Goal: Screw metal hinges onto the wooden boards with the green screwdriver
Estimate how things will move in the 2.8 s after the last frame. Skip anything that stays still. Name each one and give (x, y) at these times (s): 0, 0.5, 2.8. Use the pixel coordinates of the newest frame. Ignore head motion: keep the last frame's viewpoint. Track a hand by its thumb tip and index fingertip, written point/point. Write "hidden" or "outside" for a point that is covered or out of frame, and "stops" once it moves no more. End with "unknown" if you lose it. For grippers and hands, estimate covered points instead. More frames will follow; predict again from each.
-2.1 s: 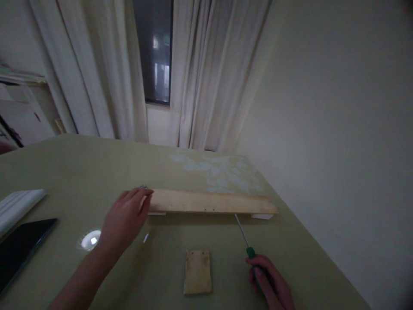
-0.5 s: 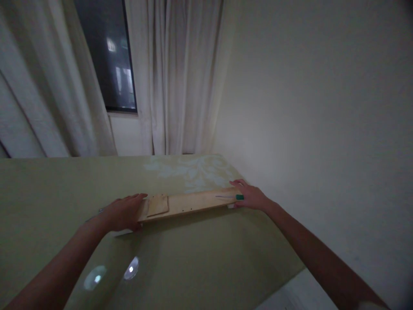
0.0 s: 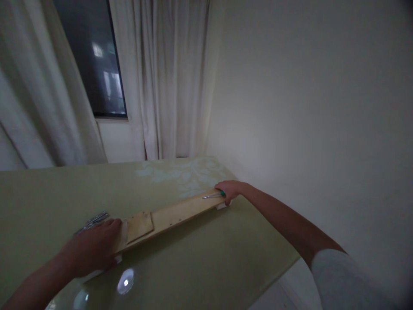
green screwdriver: (218, 194) (192, 189) hidden
long wooden board: (169, 217) (140, 219) (135, 218)
left hand: (111, 259)/(119, 238) (60, 283)/(76, 251) unknown
right hand: (218, 199)/(216, 193) (191, 194)/(189, 189) (170, 247)/(167, 236)

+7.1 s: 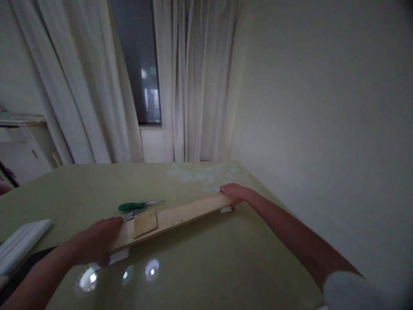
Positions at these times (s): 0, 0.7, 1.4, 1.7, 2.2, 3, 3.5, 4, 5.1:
green screwdriver: (137, 206) (137, 206) (143, 199) (198, 210) (258, 240) (259, 239) (258, 238) (258, 236) (265, 236)
long wooden board: (173, 216) (209, 221) stops
small wooden board: (146, 224) (146, 224) (146, 224) (146, 224) (187, 220) (223, 268) (223, 268) (223, 268) (227, 276)
metal hinge: hidden hidden hidden (130, 215) (130, 215) (130, 215) (126, 219) (133, 206) (251, 259)
right hand: (223, 201)/(221, 195) (265, 231)/(255, 209) (254, 253)/(253, 257) (244, 269)/(234, 256) (257, 255)/(253, 246) (261, 254)/(256, 246) unknown

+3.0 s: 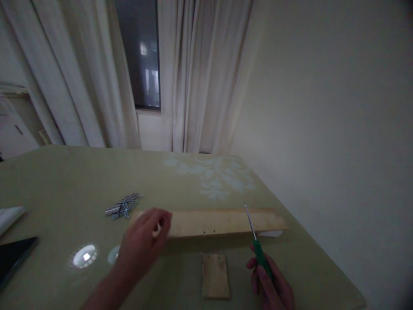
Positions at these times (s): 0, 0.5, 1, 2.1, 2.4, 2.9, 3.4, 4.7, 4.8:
green screwdriver: (257, 246) (258, 245) (258, 244) (265, 245) (264, 243) (260, 243) (229, 199) (205, 206) (203, 207)
small wooden board: (216, 276) (216, 276) (216, 276) (220, 285) (200, 229) (198, 226) (196, 224) (193, 218) (193, 218)
metal hinge: (114, 210) (112, 211) (118, 200) (248, 269) (248, 269) (246, 267) (218, 220) (194, 235) (194, 234)
left hand: (165, 219)/(166, 219) (113, 211)/(111, 210) (123, 202)/(118, 206) (210, 306)/(217, 267) (191, 242)/(203, 221) (186, 230)/(199, 232) (186, 240)/(196, 227) (183, 239)/(194, 232) (185, 240)/(193, 234)

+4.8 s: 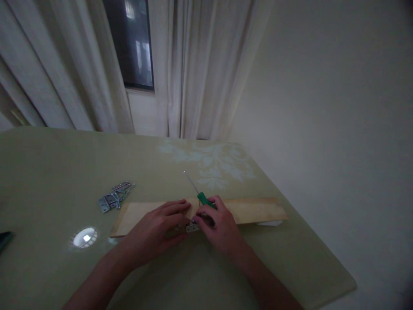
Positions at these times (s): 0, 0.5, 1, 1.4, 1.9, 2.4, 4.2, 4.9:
green screwdriver: (202, 198) (198, 205) (204, 204) (203, 205) (214, 190) (213, 192) outside (243, 232)
metal hinge: (192, 226) (192, 224) (194, 224) (192, 225) (191, 249) (191, 249) hidden (210, 255)
left hand: (182, 231)/(191, 226) (181, 227)/(190, 224) (182, 227)/(188, 224) (180, 231)/(189, 223) (120, 191)/(121, 193) (118, 200)/(120, 200) (188, 213)/(189, 213) (204, 267)/(203, 264)
right hand: (196, 219)/(196, 218) (196, 226)/(192, 223) (201, 225)/(198, 223) (199, 226)/(197, 224) (206, 214)/(207, 202) (205, 213)/(206, 202) outside (214, 253)/(230, 247)

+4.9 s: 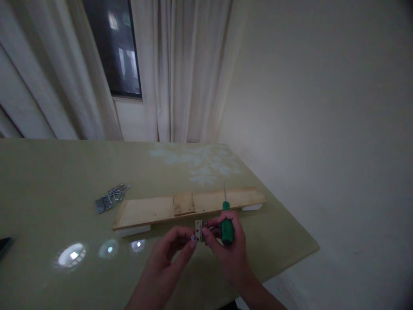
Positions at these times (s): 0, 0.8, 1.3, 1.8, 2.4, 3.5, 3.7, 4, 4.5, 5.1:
green screwdriver: (226, 211) (205, 186) (203, 191) (201, 192) (199, 193) (199, 199) (199, 199) (199, 199) (216, 194) (197, 190)
metal hinge: (201, 231) (188, 212) (188, 218) (186, 218) (183, 217) (183, 217) (185, 217) (186, 217) stops
small metal screw: (193, 238) hidden hidden hidden hidden (182, 214) stops
left hand: (196, 240)/(196, 241) (173, 195)/(176, 196) (176, 202)/(180, 201) (176, 201)/(179, 201) (176, 201)/(179, 201) (175, 211)/(181, 212) (175, 212)/(183, 216) (179, 216)/(186, 219) (179, 222)/(188, 215) (179, 215)/(183, 214)
right hand: (205, 229)/(217, 225) (191, 208)/(197, 197) (191, 211)/(198, 201) (189, 213)/(195, 202) (188, 214)/(189, 212) (187, 223)/(187, 220) (187, 223)/(187, 221) (188, 223)/(187, 222) (222, 201)/(216, 185) (193, 176)/(202, 175)

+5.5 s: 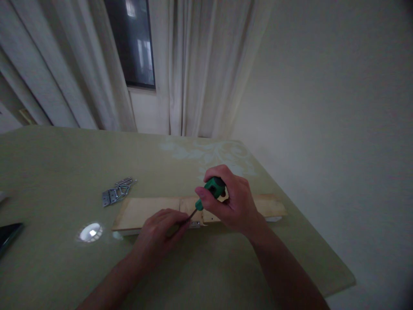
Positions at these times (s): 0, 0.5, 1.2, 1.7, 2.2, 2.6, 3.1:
green screwdriver: (202, 202) (197, 203) (195, 205) stops
right hand: (194, 189)/(204, 187) (204, 202)/(183, 178) (203, 198)/(193, 180) (198, 206)/(192, 183) (199, 208)/(190, 182) (203, 201)/(186, 183) (199, 205)/(183, 186)

